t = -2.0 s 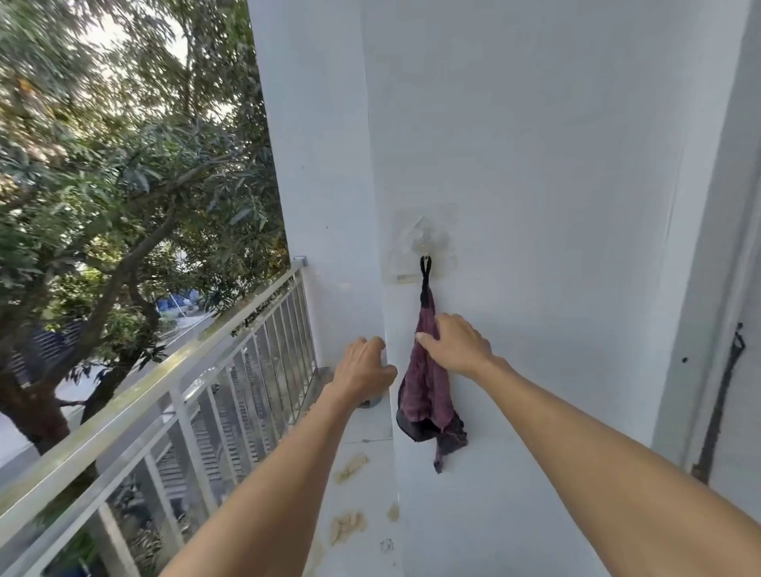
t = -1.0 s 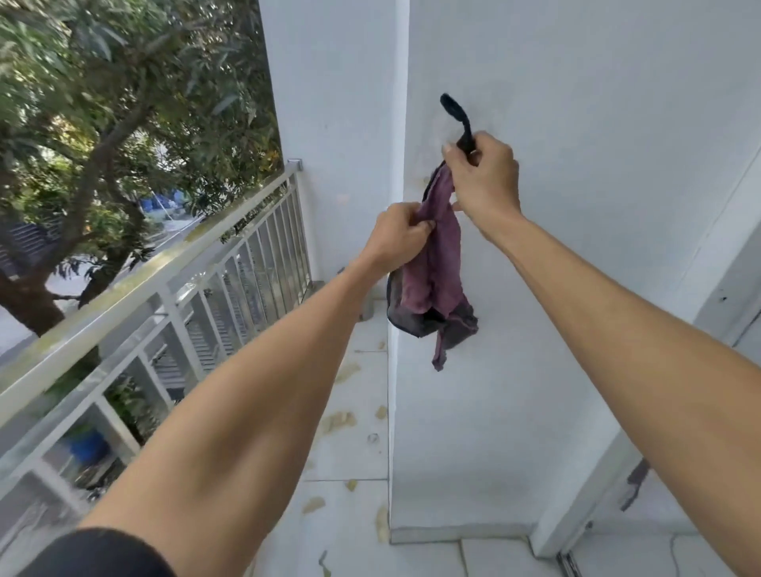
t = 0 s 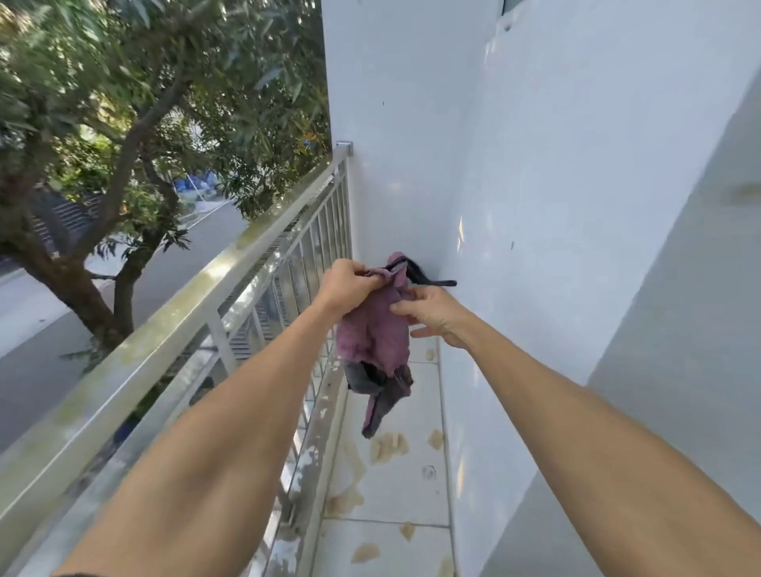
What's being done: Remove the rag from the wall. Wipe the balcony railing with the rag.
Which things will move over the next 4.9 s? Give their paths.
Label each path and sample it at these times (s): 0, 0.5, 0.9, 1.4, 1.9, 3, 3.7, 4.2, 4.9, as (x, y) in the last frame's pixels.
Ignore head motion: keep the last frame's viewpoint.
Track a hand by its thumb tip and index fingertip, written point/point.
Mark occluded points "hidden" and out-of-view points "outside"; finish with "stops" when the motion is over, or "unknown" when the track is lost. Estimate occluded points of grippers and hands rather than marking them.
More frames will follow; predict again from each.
purple and dark grey rag: (376, 330) (367, 245) (362, 215) (372, 195) (382, 157) (346, 126) (341, 147) (336, 154) (336, 155)
left hand: (389, 276)/(380, 289) (362, 202)/(359, 214) (367, 187)/(365, 189) (376, 171)/(367, 175) (386, 126)/(387, 129) (342, 125)/(339, 130) (343, 145)/(339, 146) (335, 149)/(331, 151) (338, 148)/(336, 149)
right hand: (389, 309)/(389, 301) (373, 223)/(373, 220) (364, 204)/(367, 210) (397, 177)/(395, 177) (392, 143)/(378, 155) (348, 114)/(349, 115) (345, 147)/(342, 148) (341, 152)/(340, 154) (346, 150)/(349, 152)

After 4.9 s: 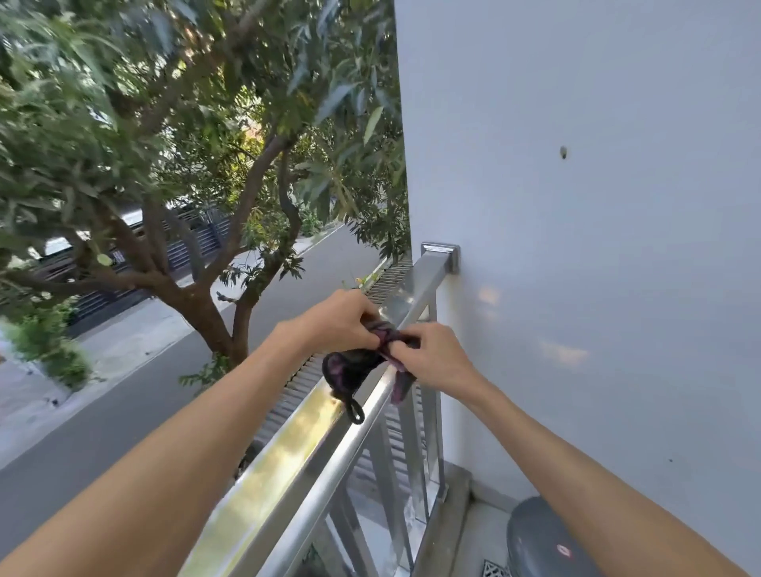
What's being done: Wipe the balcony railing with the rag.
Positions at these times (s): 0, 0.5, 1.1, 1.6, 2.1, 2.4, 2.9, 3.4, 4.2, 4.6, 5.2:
purple and dark grey rag: (366, 360) (421, 297) (375, 373) (385, 336) (335, 381) (270, 465) (226, 533) (239, 488) (336, 440) outside (277, 519)
left hand: (373, 340)/(369, 340) (418, 284)/(434, 284) (370, 362)/(386, 364) (385, 321)/(391, 314) (335, 372)/(335, 375) (270, 455)/(277, 449) (229, 483)/(244, 470) (231, 476)/(244, 473) (325, 412)/(345, 413) (226, 572)/(271, 565) (245, 508)/(274, 509)
right hand: (399, 351)/(404, 367) (431, 297)/(430, 293) (384, 376)/(382, 374) (407, 329)/(400, 318) (352, 372)/(349, 372) (285, 458)/(293, 448) (263, 490)/(253, 491) (268, 461)/(267, 463) (346, 432)/(342, 405) outside/(253, 549) (287, 524)/(294, 478)

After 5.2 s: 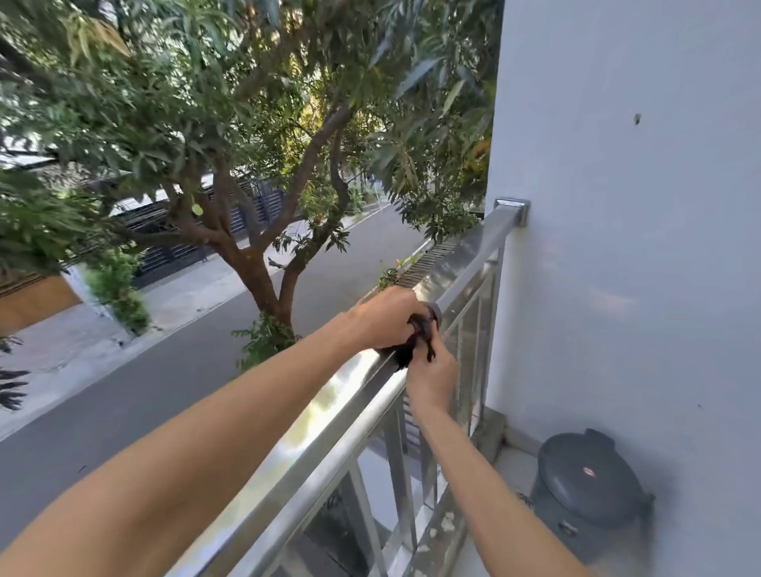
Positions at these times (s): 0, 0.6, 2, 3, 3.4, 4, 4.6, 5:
purple and dark grey rag: (416, 334) (379, 348) (344, 427) outside (167, 569) (162, 555) outside outside
left hand: (402, 320)/(415, 327) (380, 327)/(384, 322) (325, 414)/(346, 413) outside (153, 511)/(144, 510) (112, 561)/(166, 532) outside outside
right hand: (422, 338)/(423, 318) (406, 338)/(400, 320) (353, 437)/(356, 396) outside (190, 521)/(204, 488) (183, 536)/(196, 477) outside outside

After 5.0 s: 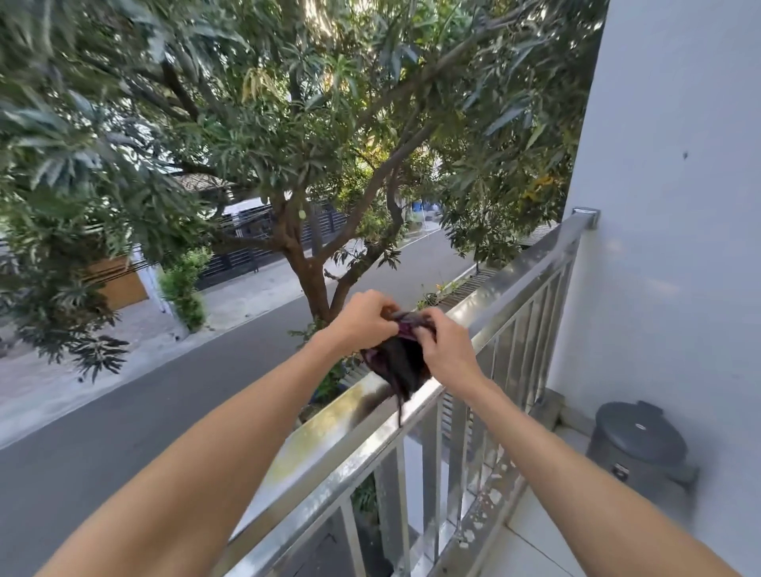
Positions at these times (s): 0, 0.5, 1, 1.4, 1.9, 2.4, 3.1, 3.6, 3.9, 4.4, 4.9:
purple and dark grey rag: (400, 352) (351, 392) (292, 482) (403, 396) (306, 495) (347, 430) outside (240, 482) outside outside outside
left hand: (389, 328)/(392, 330) (343, 388)/(353, 385) (280, 466)/(287, 456) (393, 375)/(404, 379) (290, 484)/(326, 481) (320, 421)/(340, 415) outside (202, 502)/(229, 486) outside outside outside
right hand: (420, 330)/(416, 326) (363, 382)/(362, 364) (310, 472)/(309, 456) (409, 395)/(416, 372) (298, 502)/(308, 473) (350, 440)/(371, 408) outside (254, 488)/(270, 440) outside/(163, 526) outside outside/(227, 540)

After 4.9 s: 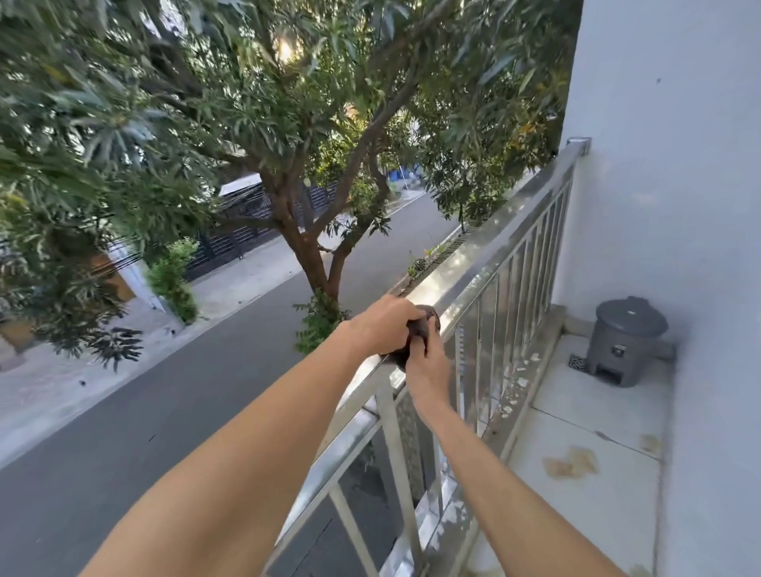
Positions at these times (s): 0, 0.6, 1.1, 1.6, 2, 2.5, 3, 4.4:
purple and dark grey rag: (416, 333) (320, 429) (279, 460) (258, 447) outside (182, 562) outside outside
left hand: (398, 324)/(414, 328) (293, 435)/(328, 429) (262, 456)/(279, 433) (223, 469)/(244, 450) outside outside/(168, 552) outside unknown
right hand: (417, 335)/(428, 312) (323, 447)/(345, 411) (301, 458)/(307, 415) (273, 444)/(262, 413) outside (204, 564)/(201, 520) outside outside

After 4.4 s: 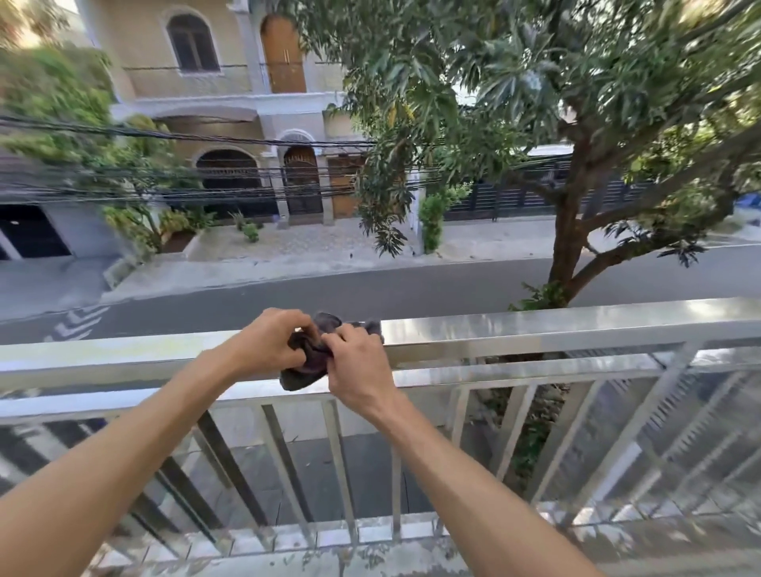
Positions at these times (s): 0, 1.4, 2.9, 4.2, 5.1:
purple and dark grey rag: (316, 350) (308, 335) (261, 361) (254, 343) outside
left hand: (298, 355)/(313, 342) (284, 342)/(295, 330) (228, 366)/(251, 357) (235, 347)/(252, 315) outside
right hand: (336, 359)/(330, 351) (319, 340)/(308, 323) (259, 370)/(280, 340) (265, 333)/(276, 298) outside/(22, 332)

